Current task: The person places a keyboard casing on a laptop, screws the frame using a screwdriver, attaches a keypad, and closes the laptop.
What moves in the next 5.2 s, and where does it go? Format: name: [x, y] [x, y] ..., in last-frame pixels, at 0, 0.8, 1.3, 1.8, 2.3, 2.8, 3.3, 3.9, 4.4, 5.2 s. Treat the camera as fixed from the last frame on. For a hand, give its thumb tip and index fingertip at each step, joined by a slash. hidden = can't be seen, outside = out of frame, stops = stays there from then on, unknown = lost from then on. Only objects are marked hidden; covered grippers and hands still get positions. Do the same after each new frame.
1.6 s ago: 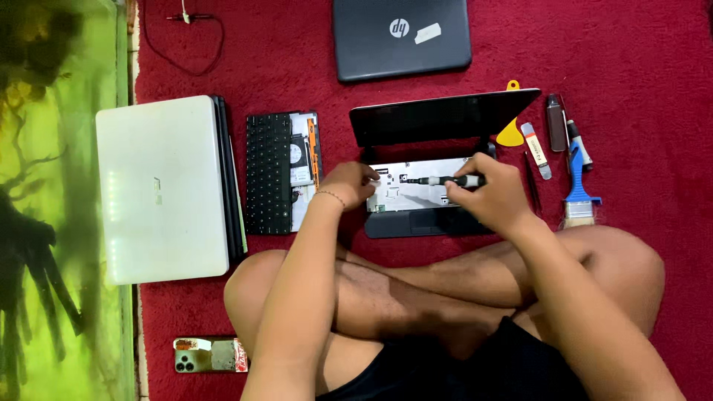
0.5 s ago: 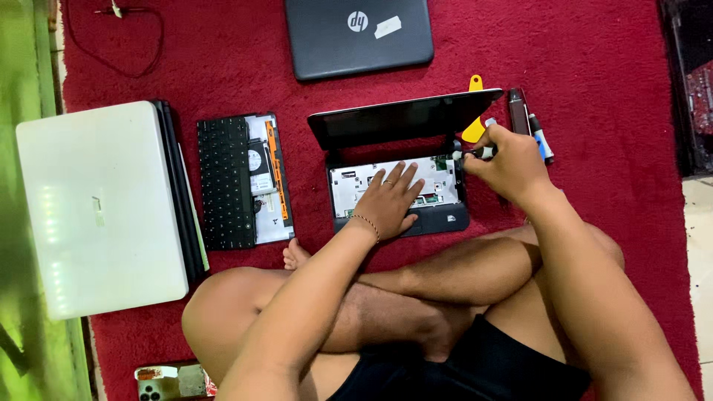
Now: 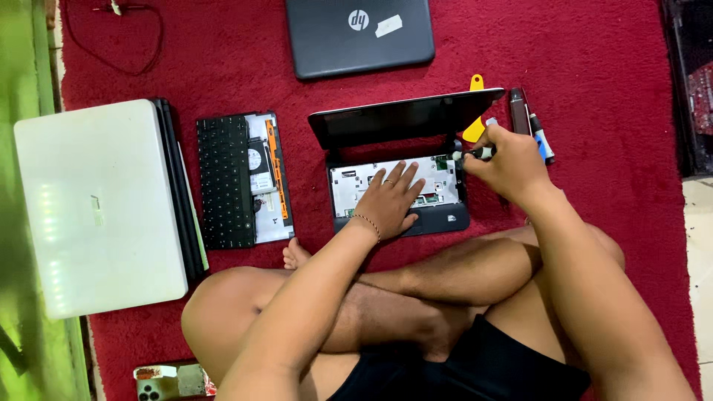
black and silver screwdriver: [474, 154] [436, 159] [436, 157] [434, 161] [435, 152] [434, 152] [440, 154] [450, 155] [451, 153] [468, 175]
right hand: [469, 159]/[479, 149] [447, 155]/[457, 143] [454, 146]/[456, 136] [445, 152]/[452, 139] [447, 149]/[458, 136] [445, 148]/[457, 136] [456, 144]/[465, 137] [453, 151]/[473, 139] [448, 148]/[474, 141] [471, 184]/[485, 174]

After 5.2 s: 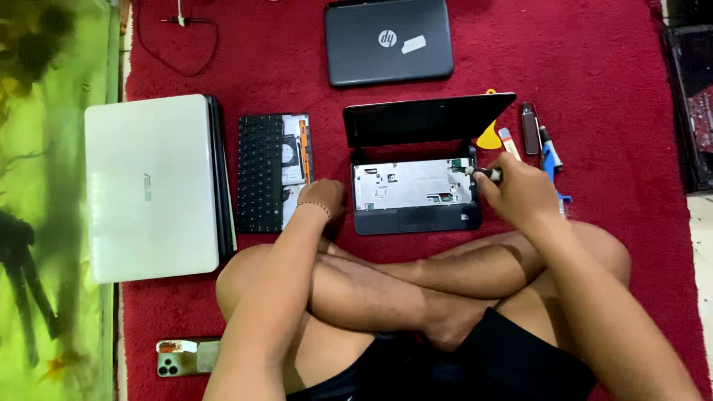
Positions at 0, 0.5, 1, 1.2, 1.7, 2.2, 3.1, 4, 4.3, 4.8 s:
black and silver screwdriver: [479, 173] [486, 173] [466, 181] [464, 176] [463, 177] [489, 173] [478, 168] [470, 169] [468, 164] [465, 163]
left hand: [338, 203]/[336, 203] [374, 190]/[373, 186] [405, 175]/[405, 172] [404, 175]/[405, 170] [405, 176]/[407, 170] [406, 183]/[411, 167] [406, 216]/[409, 185] [407, 217]/[409, 186] [402, 213]/[409, 187] [320, 196]/[319, 195]
right hand: [482, 180]/[494, 173] [493, 177]/[509, 169] [474, 180]/[489, 173] [471, 176]/[486, 170] [469, 176]/[485, 169] [498, 174]/[516, 165] [479, 173]/[490, 162] [472, 174]/[486, 167] [467, 164]/[485, 157] [464, 158]/[484, 154]

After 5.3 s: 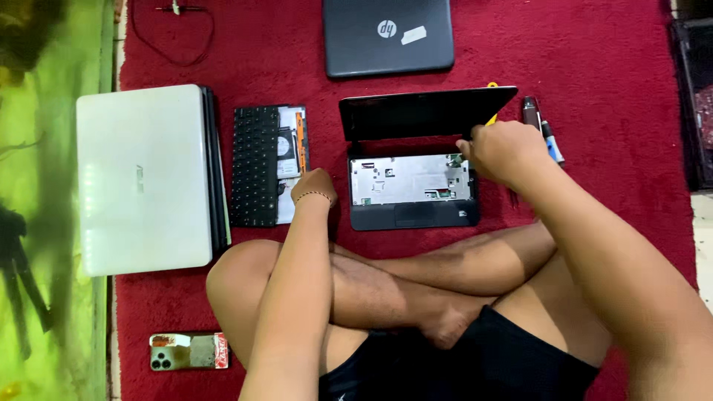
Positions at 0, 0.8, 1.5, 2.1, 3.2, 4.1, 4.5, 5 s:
black and silver screwdriver: [465, 155] [463, 151] [463, 154] [482, 169] [462, 180] [507, 176] stops
left hand: [326, 195]/[323, 191] [383, 195]/[379, 195] [389, 199]/[389, 200] [399, 177]/[403, 186] [405, 172]/[411, 178] [393, 205]/[395, 175] [396, 201]/[394, 175] [399, 198]/[394, 174]
right hand: [464, 149]/[483, 143] [465, 144]/[480, 142] [464, 159]/[474, 145] [489, 174]/[499, 162] [466, 180]/[480, 171] [510, 182]/[523, 170] stops

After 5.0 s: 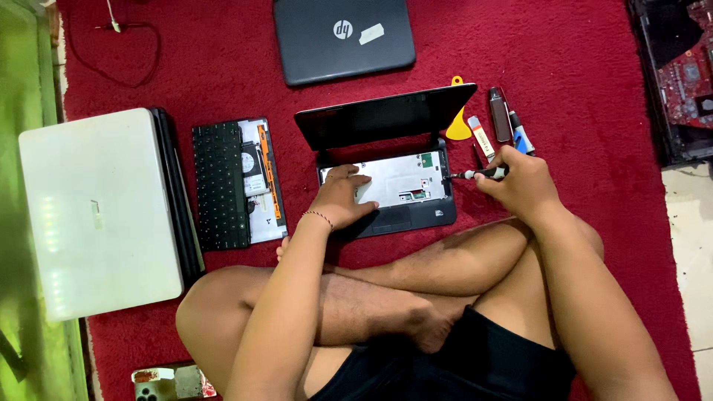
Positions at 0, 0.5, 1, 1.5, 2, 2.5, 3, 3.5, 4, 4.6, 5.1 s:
black and silver screwdriver: [479, 174] [479, 175] [478, 175] [466, 174] stops
left hand: [375, 206]/[369, 181] [374, 205]/[368, 181] [374, 205]/[368, 181] [374, 206]/[368, 182] [374, 205]/[369, 181] [375, 204]/[370, 180] [297, 191]/[299, 195] [301, 210]/[300, 207] [304, 204]/[296, 207] [338, 191]/[334, 198] [325, 174]/[329, 173]
right hand: [481, 181]/[493, 168] [481, 181]/[492, 170] [479, 182]/[491, 171] [469, 183]/[478, 171] [470, 173]/[485, 165] [464, 173]/[481, 161] [464, 172]/[484, 154] [459, 169]/[479, 155] [473, 169]/[485, 158] [466, 166]/[484, 155] [463, 168]/[481, 157]

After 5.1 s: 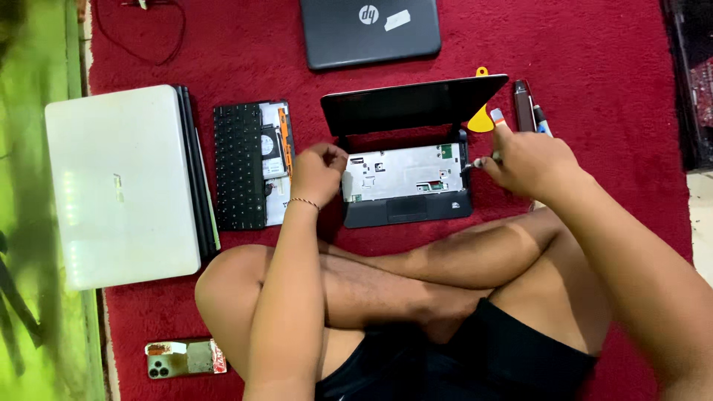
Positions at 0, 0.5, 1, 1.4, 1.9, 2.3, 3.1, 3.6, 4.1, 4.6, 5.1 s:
black and silver screwdriver: [485, 162] [485, 158] [484, 159] [481, 162] [484, 162] [489, 170] [460, 187] [469, 186] [528, 185] [517, 188] [500, 189]
left hand: [342, 160]/[346, 159] [335, 148]/[338, 153] [344, 152]/[344, 159] [347, 156]/[346, 161] [348, 164]/[350, 165] [368, 166]/[373, 163] [392, 166]/[395, 169] [393, 166]/[401, 165] [396, 204]/[390, 183] [391, 205]/[384, 189] [391, 203]/[385, 190]
right hand: [483, 160]/[501, 149] [481, 156]/[503, 148] [482, 159]/[506, 147] [483, 151]/[508, 152] [484, 163]/[500, 154] [490, 171]/[506, 164] [466, 186]/[481, 179] [476, 187]/[494, 179] [526, 190]/[543, 185] [515, 194]/[532, 186] [499, 193]/[516, 185]

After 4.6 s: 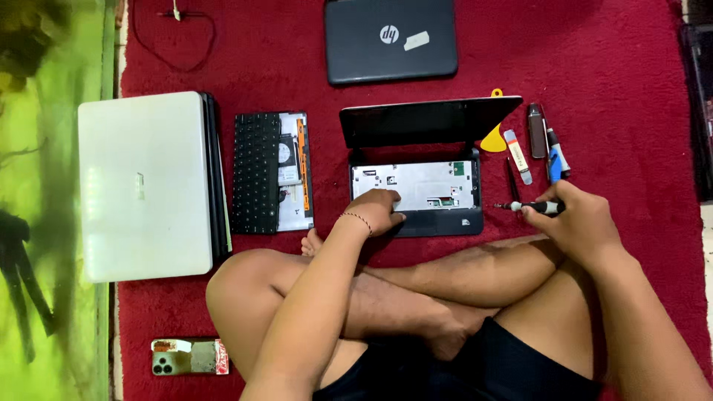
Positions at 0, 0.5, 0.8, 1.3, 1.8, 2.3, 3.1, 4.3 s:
black and silver screwdriver: [530, 207] [513, 207] [510, 205] [506, 207] [503, 207] [493, 202] [492, 205] [503, 197]
left hand: [403, 217]/[397, 201] [403, 215]/[398, 202] [402, 216]/[398, 201] [403, 216]/[398, 201] [431, 217]/[435, 199] [499, 205]/[509, 169] [498, 213]/[508, 168] [491, 205]/[511, 169]
right hand: [528, 213]/[545, 206] [512, 211]/[530, 204] [508, 211]/[526, 203] [504, 211]/[520, 203] [500, 206]/[521, 200] [498, 200]/[514, 188] [494, 205]/[506, 189] [506, 201]/[520, 189]

